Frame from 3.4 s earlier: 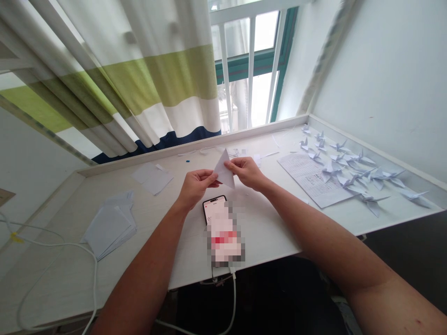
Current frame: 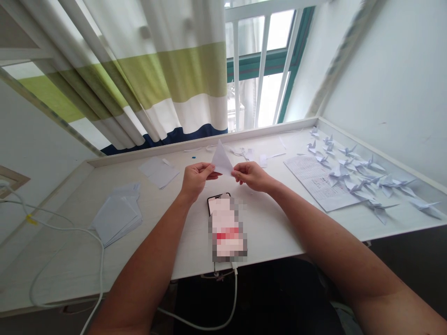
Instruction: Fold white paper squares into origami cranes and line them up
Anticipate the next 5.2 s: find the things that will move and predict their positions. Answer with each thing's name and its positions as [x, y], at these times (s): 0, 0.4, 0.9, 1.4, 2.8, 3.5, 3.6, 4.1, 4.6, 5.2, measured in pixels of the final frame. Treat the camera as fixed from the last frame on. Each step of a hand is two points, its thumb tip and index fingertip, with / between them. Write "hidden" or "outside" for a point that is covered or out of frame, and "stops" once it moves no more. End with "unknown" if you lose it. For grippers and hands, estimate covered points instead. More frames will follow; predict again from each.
white origami paper square: [221, 160] [221, 160] [224, 162] [228, 169] [225, 166] [224, 163] [225, 163] [225, 166] [225, 169] [226, 177]
left hand: [219, 163]/[217, 167] [218, 164]/[217, 167] [221, 163]/[218, 168] [226, 170]/[216, 177] [221, 166]/[219, 163] [218, 163]/[215, 160] [220, 165]/[218, 160] [221, 169]/[217, 161] [219, 167]/[217, 166] [226, 171]/[223, 171]
right hand: [229, 173]/[232, 178] [230, 168]/[233, 175] [234, 159]/[238, 161] [227, 167]/[227, 168] [231, 163]/[228, 163] [236, 157]/[243, 159] [235, 158]/[238, 162] [231, 166]/[230, 160] [233, 164]/[232, 166] [226, 171]/[228, 174]

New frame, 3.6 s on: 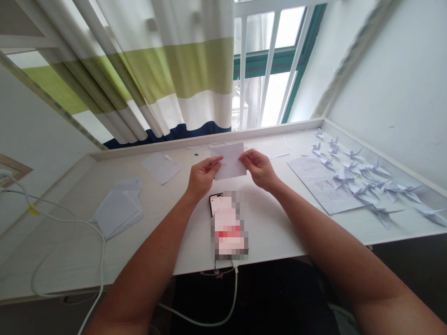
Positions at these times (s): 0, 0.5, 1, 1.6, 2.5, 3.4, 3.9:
white origami paper square: [228, 161] [228, 164] [229, 167] [229, 175] [229, 177] [227, 168] [230, 163]
left hand: [223, 162]/[222, 158] [225, 167]/[220, 159] [223, 165]/[220, 164] [230, 169]/[226, 169] [230, 169]/[227, 172] [223, 162]/[221, 165] [227, 164]/[225, 165]
right hand: [240, 157]/[242, 161] [235, 164]/[234, 158] [237, 162]/[235, 164] [230, 169]/[231, 172] [229, 170]/[230, 175] [236, 158]/[238, 165] [231, 160]/[235, 160]

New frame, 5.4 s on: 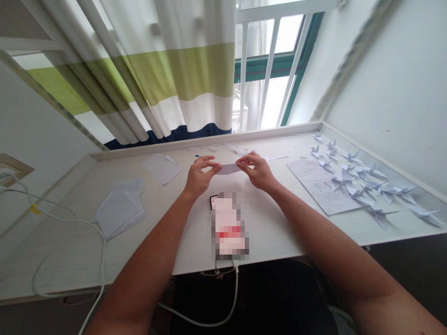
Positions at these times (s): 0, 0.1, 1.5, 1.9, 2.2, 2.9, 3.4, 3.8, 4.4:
white origami paper square: [229, 168] [229, 169] [232, 180] [232, 179] [231, 180] [231, 180] [232, 176] [228, 165] [235, 166]
left hand: [224, 165]/[221, 164] [225, 165]/[222, 166] [233, 172]/[230, 174] [232, 171]/[230, 174] [232, 172]/[229, 176] [232, 173]/[230, 177] [229, 170]/[228, 177] [224, 162]/[225, 162] [230, 168]/[228, 156]
right hand: [236, 162]/[236, 164] [237, 162]/[236, 165] [230, 171]/[232, 174] [233, 168]/[235, 176] [233, 169]/[237, 178] [234, 169]/[236, 177] [236, 167]/[239, 174] [233, 160]/[232, 170] [240, 158]/[243, 154]

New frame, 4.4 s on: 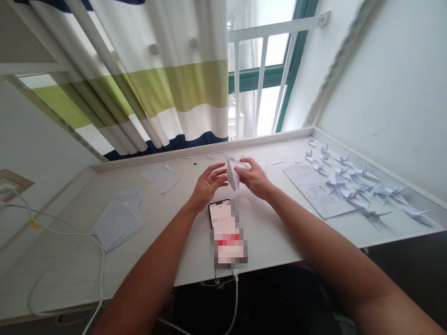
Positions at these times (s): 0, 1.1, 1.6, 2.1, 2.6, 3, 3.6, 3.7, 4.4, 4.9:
white origami paper square: [232, 173] [227, 176] [229, 180] [227, 182] [231, 182] [232, 177] [232, 179] [231, 179] [221, 173] [221, 176]
left hand: [227, 176]/[225, 164] [227, 174]/[225, 172] [228, 176]/[221, 175] [228, 177]/[226, 181] [235, 183]/[233, 187] [238, 183]/[233, 186] [236, 183]/[231, 189] [235, 182]/[231, 187] [224, 175]/[223, 178] [224, 177]/[221, 183]
right hand: [235, 166]/[239, 161] [227, 172]/[228, 175] [228, 172]/[227, 177] [227, 176]/[226, 179] [230, 170]/[232, 177] [232, 165]/[235, 172] [231, 167]/[235, 175] [231, 167]/[235, 176] [231, 178]/[224, 176] [229, 182]/[224, 181]

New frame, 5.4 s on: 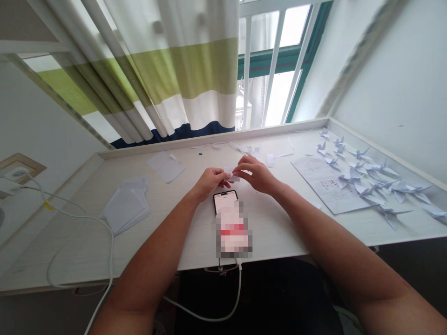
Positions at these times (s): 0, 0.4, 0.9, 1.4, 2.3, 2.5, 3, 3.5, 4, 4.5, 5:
white origami paper square: [231, 176] [231, 168] [234, 167] [234, 168] [231, 165] [233, 166] [235, 168] [236, 167] [237, 175] stops
left hand: [234, 173]/[228, 180] [236, 169]/[233, 173] [240, 173]/[239, 173] [240, 173]/[239, 174] [238, 169]/[235, 170] [239, 172]/[237, 171] [240, 173]/[239, 173] [238, 173]/[234, 176] [234, 180]/[234, 182] stops
right hand: [234, 172]/[234, 176] [236, 166]/[238, 169] [235, 163]/[239, 170] [235, 164]/[239, 164] [236, 165]/[237, 166] [236, 165]/[240, 164] [235, 167]/[236, 159] [236, 165]/[237, 158] [235, 171]/[231, 166] [238, 172]/[234, 172] [240, 173]/[240, 176]

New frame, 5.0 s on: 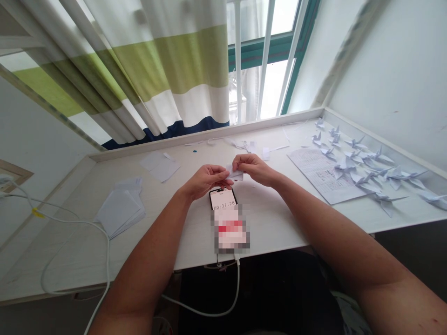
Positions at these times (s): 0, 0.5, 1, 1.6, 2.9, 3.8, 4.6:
white origami paper square: [234, 172] [228, 160] stops
left hand: [231, 172]/[229, 177] [231, 161]/[229, 166] [235, 167]/[232, 166] [237, 168]/[232, 169] [234, 166]/[231, 167] [235, 168]/[232, 167] [234, 170]/[232, 169]
right hand: [235, 168]/[235, 171] [230, 159]/[235, 151] [228, 161]/[233, 156] [227, 162]/[235, 154] [229, 159]/[230, 155] [224, 164]/[228, 158] [224, 164]/[231, 158]

